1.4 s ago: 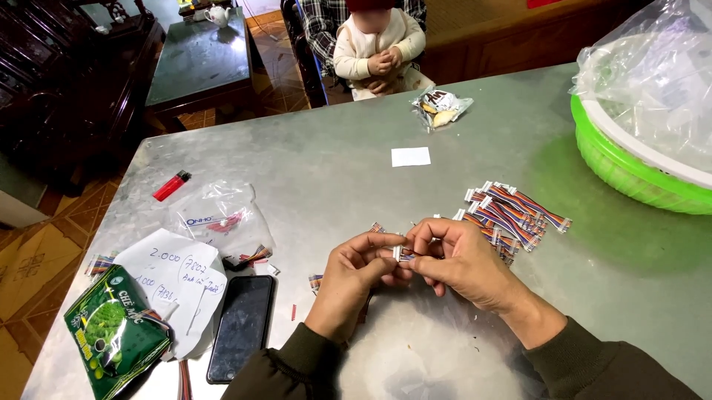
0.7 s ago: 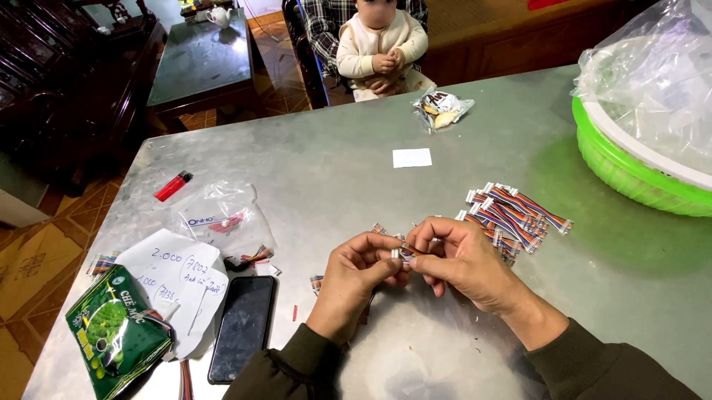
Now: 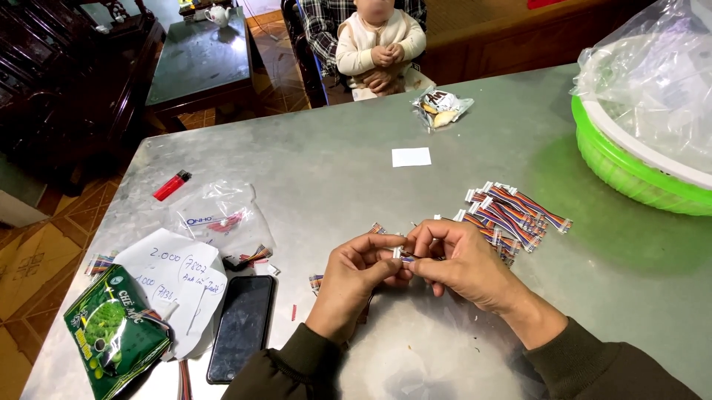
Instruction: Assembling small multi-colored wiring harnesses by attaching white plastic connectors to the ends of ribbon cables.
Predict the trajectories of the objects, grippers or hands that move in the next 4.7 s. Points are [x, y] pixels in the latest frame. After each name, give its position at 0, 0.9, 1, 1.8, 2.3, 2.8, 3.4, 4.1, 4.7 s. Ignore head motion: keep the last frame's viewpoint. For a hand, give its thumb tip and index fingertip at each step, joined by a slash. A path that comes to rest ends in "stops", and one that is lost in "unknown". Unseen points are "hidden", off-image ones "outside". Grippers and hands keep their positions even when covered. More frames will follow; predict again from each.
left hand: [400, 261]/[410, 244] [398, 246]/[401, 248] [399, 246]/[402, 247] [403, 260]/[406, 242] [402, 250]/[407, 248] [402, 250]/[405, 251] [402, 258]/[410, 243] [400, 248]/[404, 250] [399, 257]/[408, 244]
right hand: [407, 265]/[426, 266] [405, 255]/[413, 256] [405, 256]/[414, 254] [407, 257]/[423, 260] [406, 256]/[419, 257] [406, 253]/[422, 257] [410, 255]/[428, 258] [406, 255]/[421, 256] [409, 256]/[428, 259]

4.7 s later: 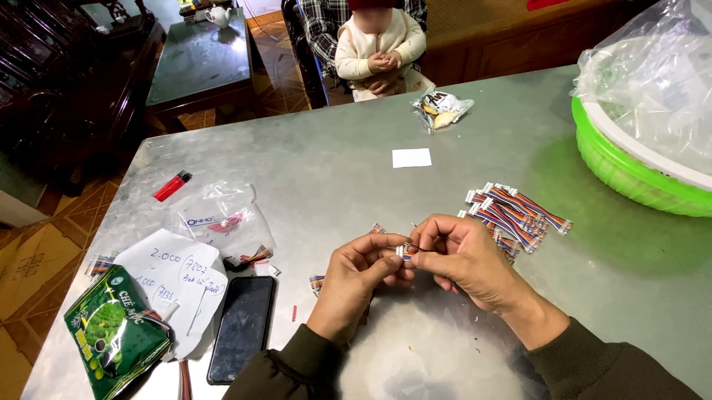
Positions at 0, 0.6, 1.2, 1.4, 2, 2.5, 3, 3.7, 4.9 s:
multi-colored wire harness with white connector: [409, 251] [410, 251] [410, 253] [411, 252] [410, 254] [409, 256] [434, 236] [461, 215] [461, 215]
multi-colored ribbon cable: hidden hidden hidden hidden hidden hidden [382, 243] [390, 243] [400, 227]
left hand: [399, 258]/[409, 244] [402, 248]/[405, 254] [399, 255]/[408, 244] [400, 255]/[411, 243] [401, 255]/[412, 246] [401, 256]/[412, 245] [355, 226]/[334, 263] [371, 277]/[376, 273] [400, 254]/[397, 264]
right hand: [409, 257]/[428, 260] [406, 261]/[421, 260] [411, 256]/[429, 258] [409, 255]/[428, 260] [411, 254]/[423, 259] [411, 259]/[427, 263] [427, 230]/[443, 233] [410, 264]/[401, 258] [406, 248]/[402, 242]

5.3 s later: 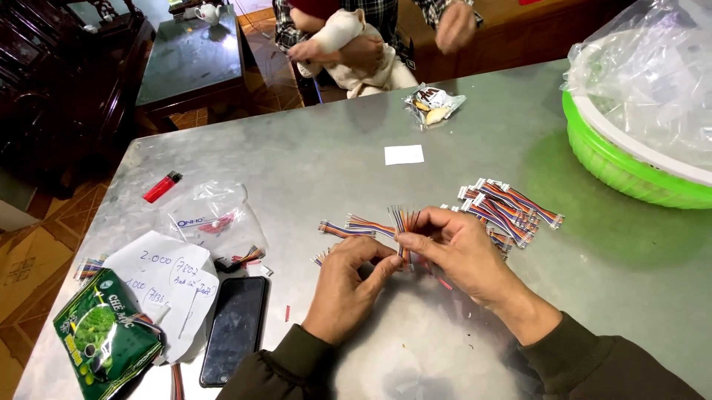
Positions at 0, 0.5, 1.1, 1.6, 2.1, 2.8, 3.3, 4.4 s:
multi-colored ribbon cable: [405, 236] [421, 229] [416, 226] [419, 232] [412, 239] [415, 243] stops
left hand: [400, 257]/[401, 270] [393, 267]/[393, 269] [384, 246]/[390, 242] [377, 238]/[382, 234] [378, 241]/[385, 231] [380, 243]/[386, 234] stops
right hand: [398, 238]/[400, 238] [413, 230]/[414, 235] [416, 242]/[416, 242] [402, 242]/[408, 243] [399, 249]/[393, 244] [400, 251]/[397, 248] stops

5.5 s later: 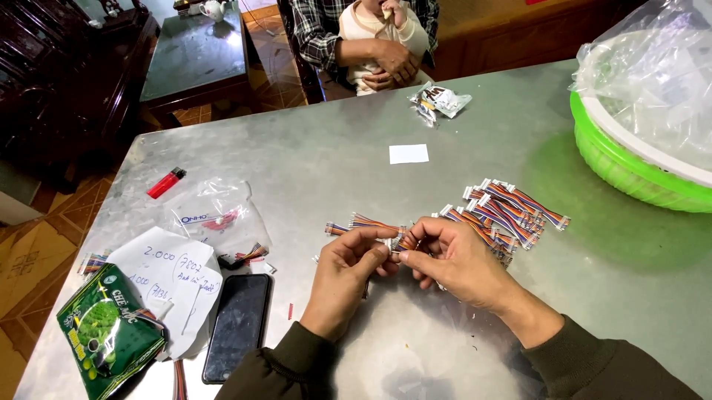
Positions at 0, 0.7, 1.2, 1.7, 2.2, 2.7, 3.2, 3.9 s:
left hand: [385, 248]/[398, 234] [384, 246]/[395, 230] [386, 247]/[397, 232] [387, 250]/[396, 239] [387, 247]/[395, 237] [394, 246]/[395, 248] [390, 253]/[395, 240] [392, 253]/[395, 240]

